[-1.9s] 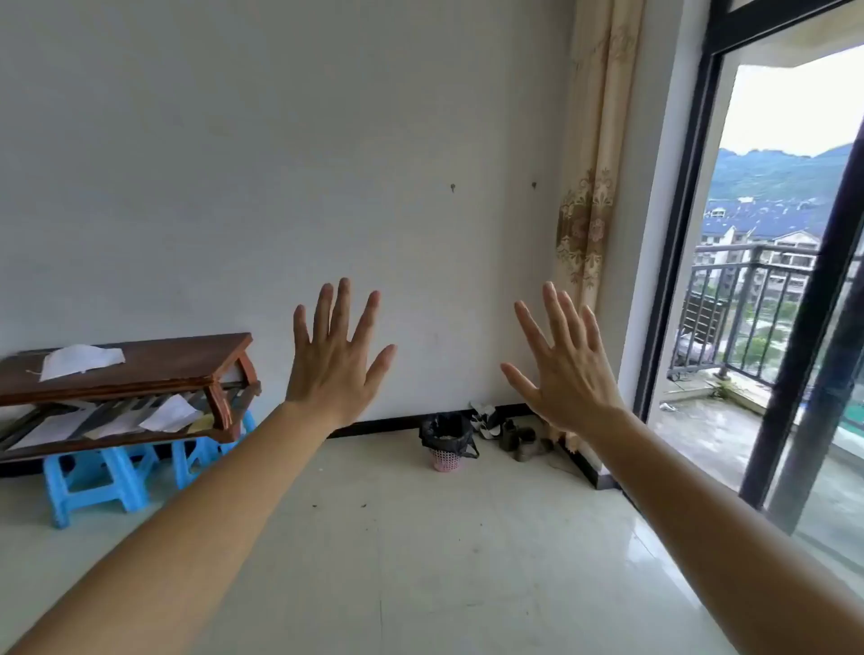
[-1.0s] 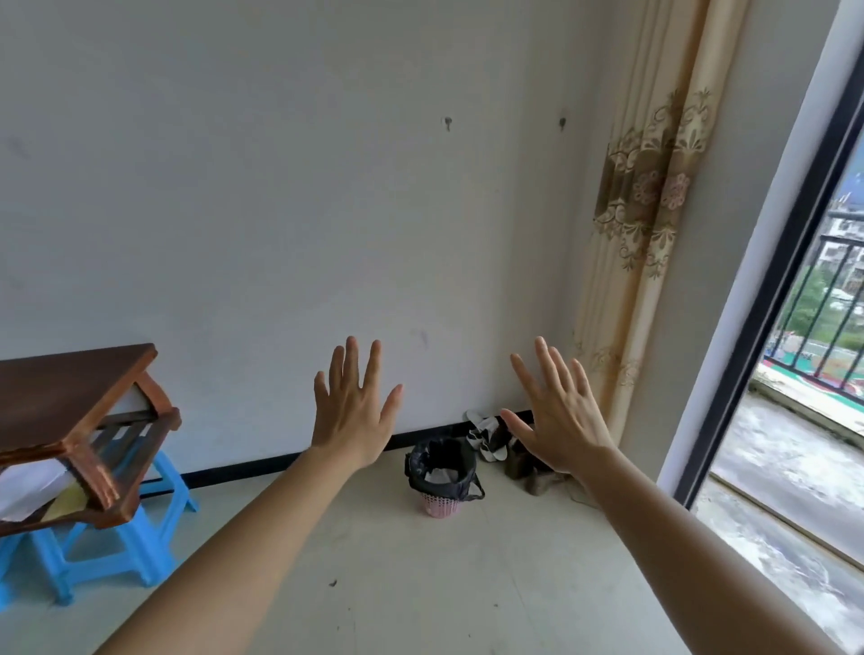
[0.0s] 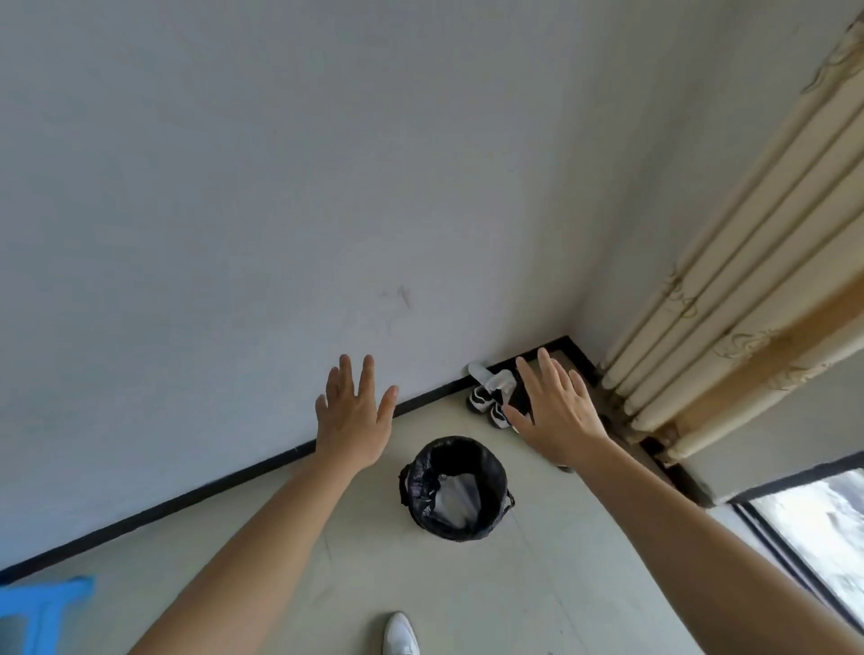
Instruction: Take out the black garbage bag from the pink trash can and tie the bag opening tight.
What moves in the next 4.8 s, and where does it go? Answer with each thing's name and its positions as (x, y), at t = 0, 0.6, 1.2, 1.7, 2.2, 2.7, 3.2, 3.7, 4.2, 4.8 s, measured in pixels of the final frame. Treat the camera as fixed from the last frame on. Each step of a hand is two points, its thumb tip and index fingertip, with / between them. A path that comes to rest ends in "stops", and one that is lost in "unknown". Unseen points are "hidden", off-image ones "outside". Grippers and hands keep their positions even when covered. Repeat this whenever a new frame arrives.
black garbage bag: (456, 489) (456, 489) (459, 486) (464, 490) (486, 485) (466, 455) (362, 469) (317, 546) (321, 561) (324, 537)
left hand: (391, 385)/(365, 354) (411, 477)/(401, 488) (400, 466)/(409, 480) (442, 481)/(436, 496) (460, 452)/(462, 463) (407, 440)/(408, 458) (297, 471)/(291, 470) (258, 559)/(253, 559) (302, 622)/(245, 619) (289, 525)/(264, 520)
right hand: (506, 401)/(523, 354) (504, 478)/(520, 492) (515, 483)/(496, 488) (506, 505)/(508, 514) (530, 479)/(527, 493) (500, 414)/(499, 415) (411, 426)/(412, 420) (360, 513)/(362, 498) (359, 591)/(401, 536) (338, 530)/(351, 507)

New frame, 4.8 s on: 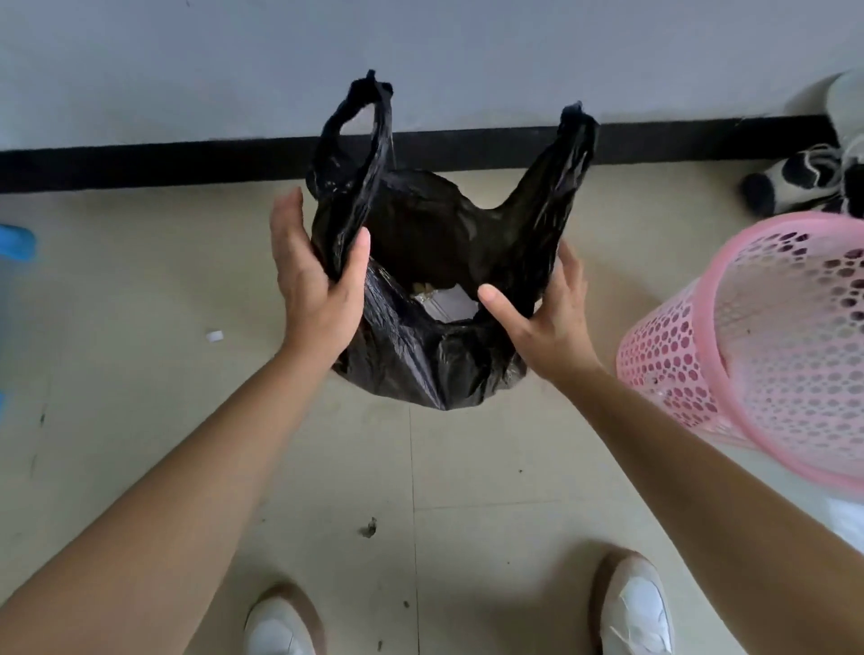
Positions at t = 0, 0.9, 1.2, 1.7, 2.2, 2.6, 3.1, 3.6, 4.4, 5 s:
black garbage bag: (432, 297) (415, 296) (440, 319) (449, 330) (446, 325) (449, 332) (420, 306) (413, 318) (422, 344) (470, 269)
left hand: (361, 229)/(302, 200) (341, 142)/(349, 179) (415, 268)/(409, 256) (418, 204)/(411, 245) (373, 208)/(399, 240) (385, 208)/(438, 241) (379, 226)/(390, 202) (386, 245)/(396, 230) (375, 228)/(405, 220) (259, 235)/(281, 249)
right hand: (483, 289)/(515, 255) (449, 198)/(456, 232) (430, 242)/(442, 260) (465, 172)/(468, 145) (599, 41)/(564, 58) (444, 127)/(449, 159) (456, 238)/(441, 201) (457, 253)/(449, 259) (466, 226)/(440, 255) (635, 199)/(611, 209)

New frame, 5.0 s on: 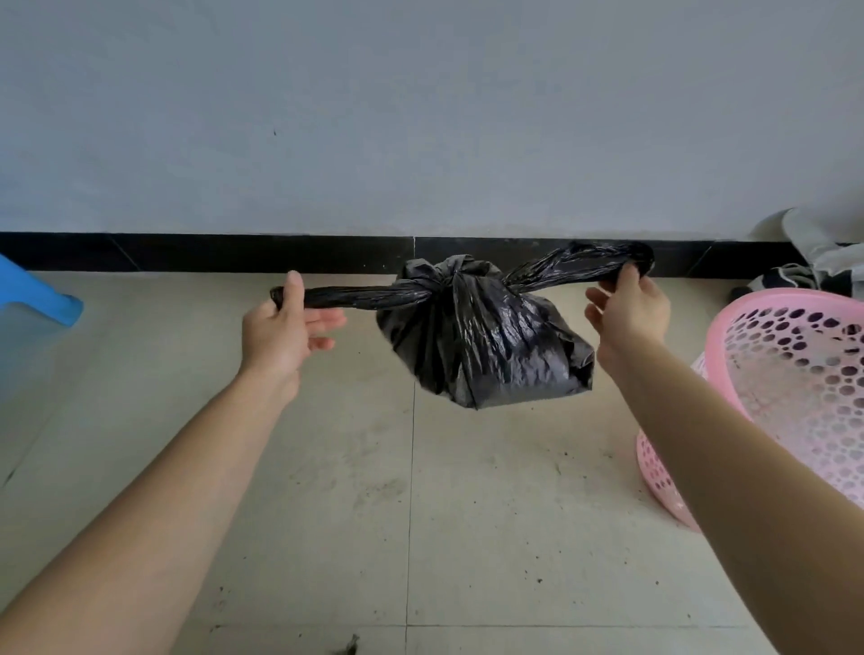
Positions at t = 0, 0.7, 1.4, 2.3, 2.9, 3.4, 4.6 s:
black garbage bag: (481, 331) (465, 346) (445, 382) (451, 417) (437, 429) (444, 433) (423, 429)
left hand: (293, 274)/(308, 294) (421, 316)/(415, 336) (376, 343)/(392, 357) (421, 305)/(419, 316) (432, 330)/(430, 343) (440, 348)/(442, 354) (411, 357)/(384, 357)
right hand: (629, 268)/(609, 276) (497, 300)/(502, 330) (527, 331)/(513, 344) (455, 332)/(455, 330) (431, 358)/(433, 362) (438, 362)/(437, 360) (494, 304)/(485, 316)

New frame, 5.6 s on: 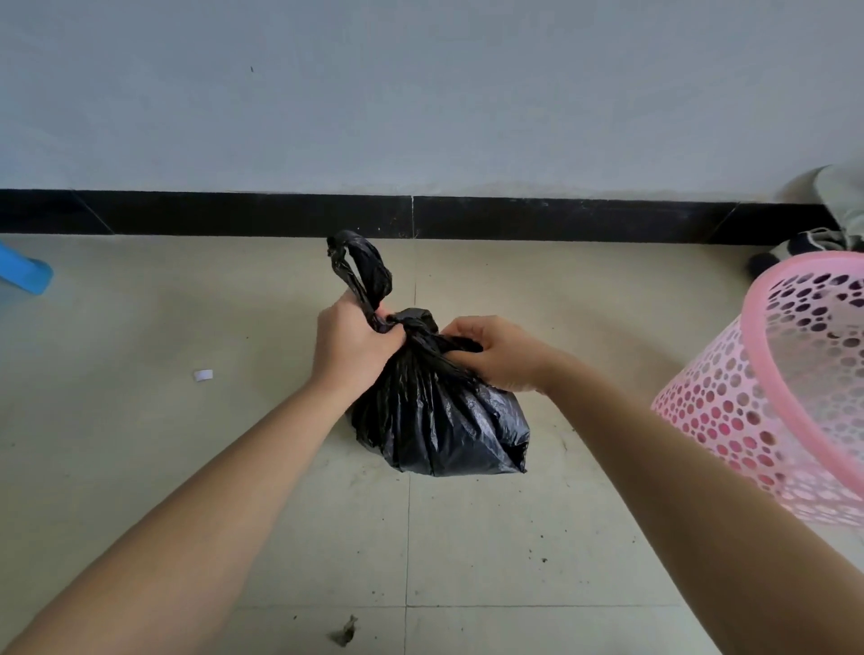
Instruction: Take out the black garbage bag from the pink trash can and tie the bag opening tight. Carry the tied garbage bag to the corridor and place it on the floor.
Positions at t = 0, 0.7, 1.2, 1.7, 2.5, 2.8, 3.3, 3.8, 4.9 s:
black garbage bag: (437, 402) (424, 387) (424, 387) (431, 393) (436, 338) outside hidden hidden hidden
left hand: (394, 328)/(382, 322) (407, 319)/(403, 297) (421, 322)/(400, 308) (386, 337)/(393, 330) (381, 307)/(389, 306) outside unknown
right hand: (445, 354)/(437, 351) (436, 363)/(422, 349) (441, 307)/(428, 307) (488, 330)/(497, 327) (476, 321)/(482, 307) outside unknown

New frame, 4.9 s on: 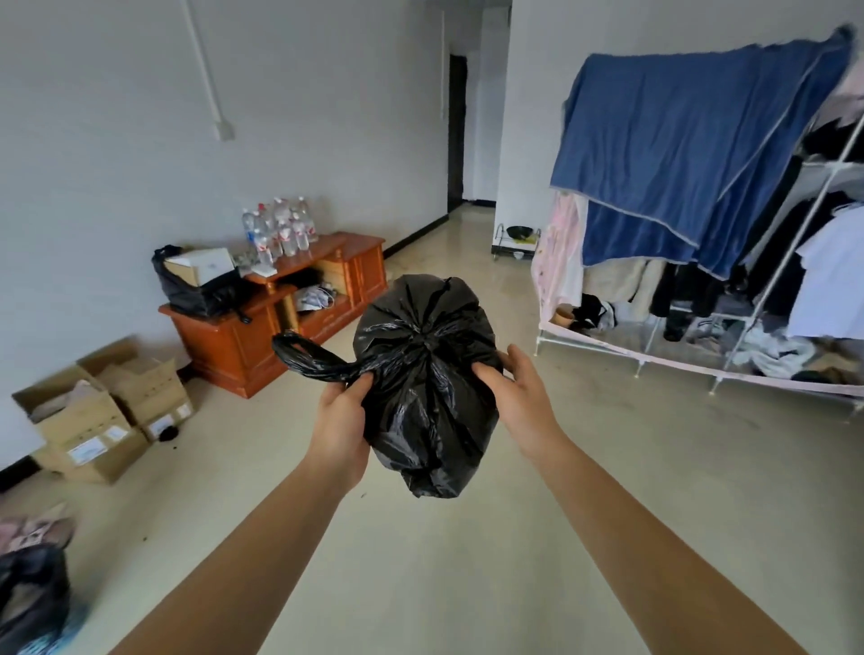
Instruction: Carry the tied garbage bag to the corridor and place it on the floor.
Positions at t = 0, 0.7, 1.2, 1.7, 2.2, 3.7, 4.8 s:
black garbage bag: (427, 382) (398, 267) (415, 225) (407, 220) (422, 207) (440, 184) (447, 187)
left hand: (371, 375)/(375, 363) (361, 230)/(362, 223) (395, 188)/(395, 184) (387, 178)/(386, 177) (411, 168)/(413, 165) (431, 154)/(433, 153) (443, 159)/(442, 159)
right hand: (474, 364)/(505, 344) (407, 228)/(408, 217) (425, 188)/(426, 181) (416, 181)/(416, 181) (431, 171)/(434, 170) (445, 154)/(446, 154) (454, 160)/(453, 162)

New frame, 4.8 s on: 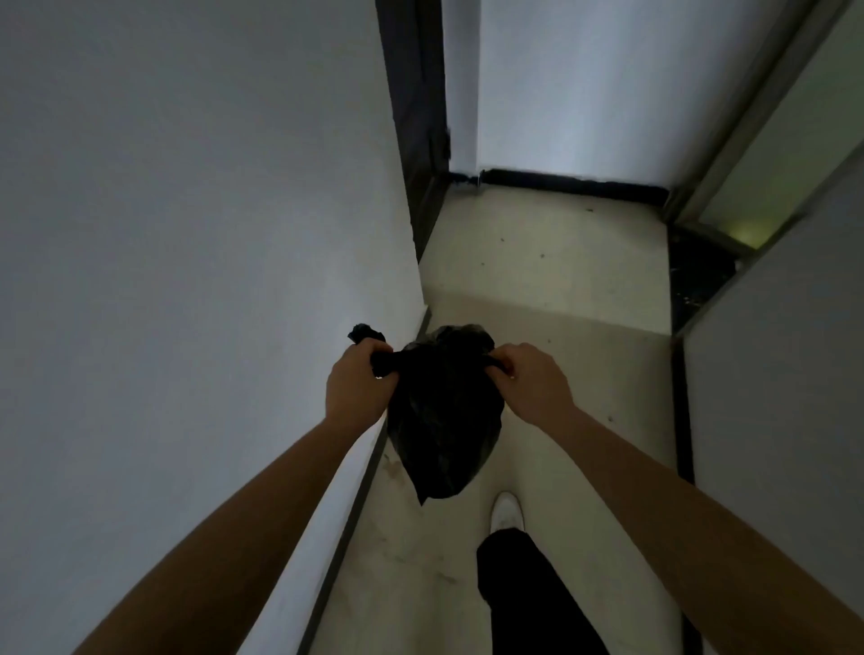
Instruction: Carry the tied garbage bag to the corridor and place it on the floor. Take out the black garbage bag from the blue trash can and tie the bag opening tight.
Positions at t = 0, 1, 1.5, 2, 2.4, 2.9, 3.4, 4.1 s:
left hand: (394, 369)/(390, 355) (410, 375)/(409, 379) (379, 257)/(370, 255) outside unknown
right hand: (488, 366)/(484, 363) (464, 378)/(465, 380) (440, 256)/(446, 240) (155, 315)/(128, 246) unknown

